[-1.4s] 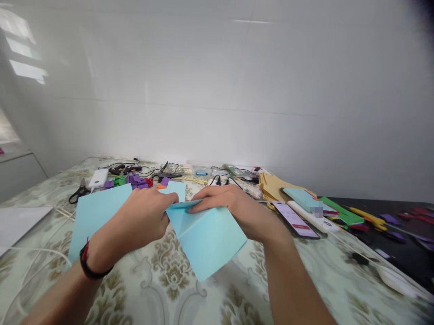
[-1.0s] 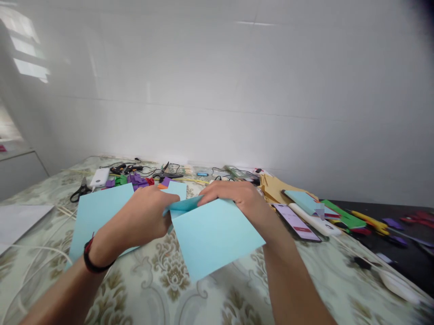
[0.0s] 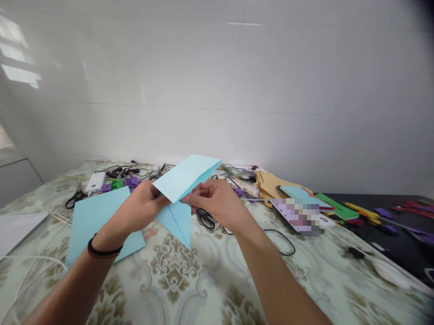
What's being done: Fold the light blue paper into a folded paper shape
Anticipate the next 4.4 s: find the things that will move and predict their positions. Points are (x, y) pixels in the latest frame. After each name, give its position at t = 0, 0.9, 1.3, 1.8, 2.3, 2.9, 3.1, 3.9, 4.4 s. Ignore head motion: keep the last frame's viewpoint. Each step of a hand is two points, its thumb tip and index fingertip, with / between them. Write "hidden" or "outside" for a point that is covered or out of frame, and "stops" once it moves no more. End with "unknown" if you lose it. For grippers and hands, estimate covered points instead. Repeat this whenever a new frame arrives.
light blue folded paper: (182, 191) (174, 199) (173, 191) (198, 264) (194, 277) (196, 275) (197, 280) (198, 283) (207, 284)
left hand: (181, 194)/(167, 205) (178, 190)/(157, 200) (171, 179)/(160, 192) (182, 288)/(176, 203) (172, 251)/(167, 252) (160, 260)/(156, 281) (156, 263)/(153, 280) (155, 264)/(152, 287) (149, 268)/(158, 243)
right hand: (177, 198)/(192, 203) (176, 189)/(188, 200) (179, 188)/(188, 198) (195, 262)/(201, 269) outside/(193, 248) (223, 262)/(219, 263) (223, 264)/(217, 260) (227, 263)/(220, 255) (231, 263)/(226, 257)

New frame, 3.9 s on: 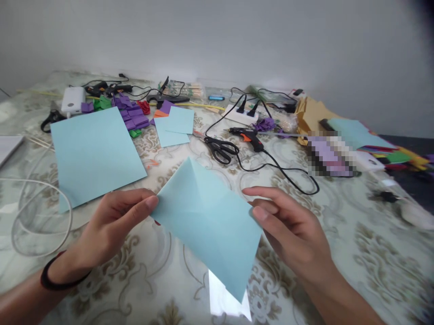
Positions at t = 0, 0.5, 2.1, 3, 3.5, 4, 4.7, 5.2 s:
light blue folded paper: (209, 222) (217, 218) (189, 197) (186, 198) (194, 210) (184, 221) (179, 234) (178, 231)
left hand: (151, 201)/(150, 220) (142, 207)/(152, 179) unknown
right hand: (252, 203)/(240, 192) (256, 203)/(247, 194) (227, 217)/(219, 203) (216, 212)/(219, 207) (229, 199)/(225, 202) (212, 200)/(213, 205) (215, 194)/(213, 202) (218, 181)/(217, 162)

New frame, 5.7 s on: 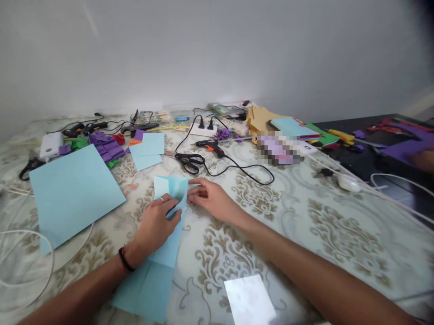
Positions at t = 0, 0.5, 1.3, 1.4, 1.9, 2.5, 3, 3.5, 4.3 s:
light blue folded paper: (161, 247) (162, 254) (160, 258) (160, 257) (160, 261) (159, 264) (159, 265) (158, 262) (149, 264)
left hand: (177, 209)/(180, 210) (178, 216)/(187, 208) (161, 238)/(169, 228) (158, 240)/(166, 231) (157, 242)/(164, 242) (152, 243)/(161, 243) (152, 245)/(162, 243) (158, 239)/(170, 232) (157, 223)/(150, 235)
right hand: (191, 198)/(186, 185) (191, 204)/(182, 191) (177, 215)/(170, 196) (177, 215)/(170, 195) (172, 225)/(167, 198) (170, 227)/(167, 203) (172, 224)/(168, 202) (171, 225)/(168, 198) (169, 216)/(166, 220)

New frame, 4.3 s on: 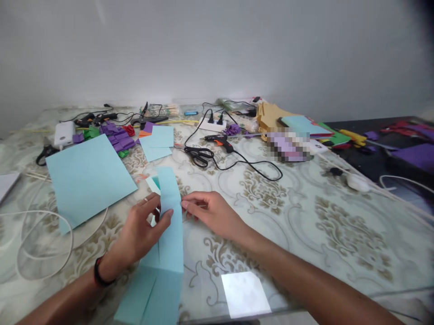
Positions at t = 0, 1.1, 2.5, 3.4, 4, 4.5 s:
light blue folded paper: (163, 246) (166, 256) (182, 233) (186, 229) (190, 227) (188, 227)
left hand: (169, 209)/(163, 220) (177, 222)/(187, 207) (171, 231)/(180, 222) (174, 232)/(182, 224) (182, 239)/(184, 223) (183, 241)/(183, 223)
right hand: (182, 203)/(178, 207) (187, 211)/(179, 202) (200, 223)/(183, 211) (202, 221)/(185, 209) (202, 222)/(187, 218) (195, 229)/(182, 211)

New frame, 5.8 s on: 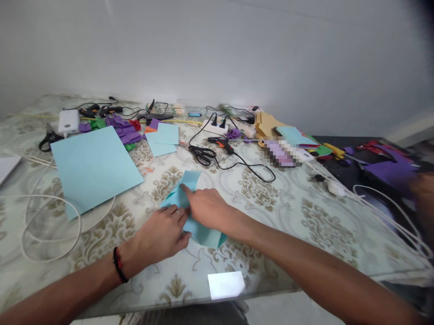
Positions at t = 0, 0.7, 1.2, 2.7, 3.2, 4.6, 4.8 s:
light blue folded paper: (193, 217) (191, 216) (186, 211) (183, 220) (184, 231) (183, 227) (182, 228)
left hand: (188, 232)/(185, 220) (188, 232)/(188, 215) (166, 194)/(168, 183) (150, 211)/(148, 220) (148, 193)/(148, 200) (162, 207)/(164, 215) (164, 215)/(167, 218)
right hand: (191, 207)/(183, 184) (203, 217)/(192, 213) (192, 216)/(195, 215) (189, 233)/(177, 209) (177, 237)/(175, 208) (179, 212)/(180, 213) (181, 214)/(178, 215)

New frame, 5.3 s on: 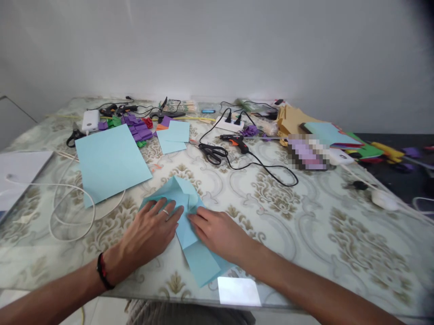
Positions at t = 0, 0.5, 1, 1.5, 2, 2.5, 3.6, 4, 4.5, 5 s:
light blue folded paper: (189, 231) (190, 223) (194, 223) (192, 222) (192, 226) (191, 222) (191, 237) (195, 241) (200, 240) (200, 247)
left hand: (175, 220)/(183, 209) (180, 214)/(187, 203) (182, 212)/(190, 203) (182, 212)/(189, 203) (183, 212)/(187, 201) (181, 213)/(185, 200) (174, 194)/(179, 190) (172, 202)/(183, 197) (153, 213)/(181, 206) (181, 216)/(180, 211)
right hand: (195, 223)/(189, 221) (202, 214)/(189, 206) (204, 211)/(194, 207) (201, 211)/(191, 205) (198, 213)/(189, 205) (196, 214)/(187, 205) (211, 195)/(207, 190) (212, 202)/(200, 192) (233, 214)/(205, 206) (216, 209)/(210, 199)

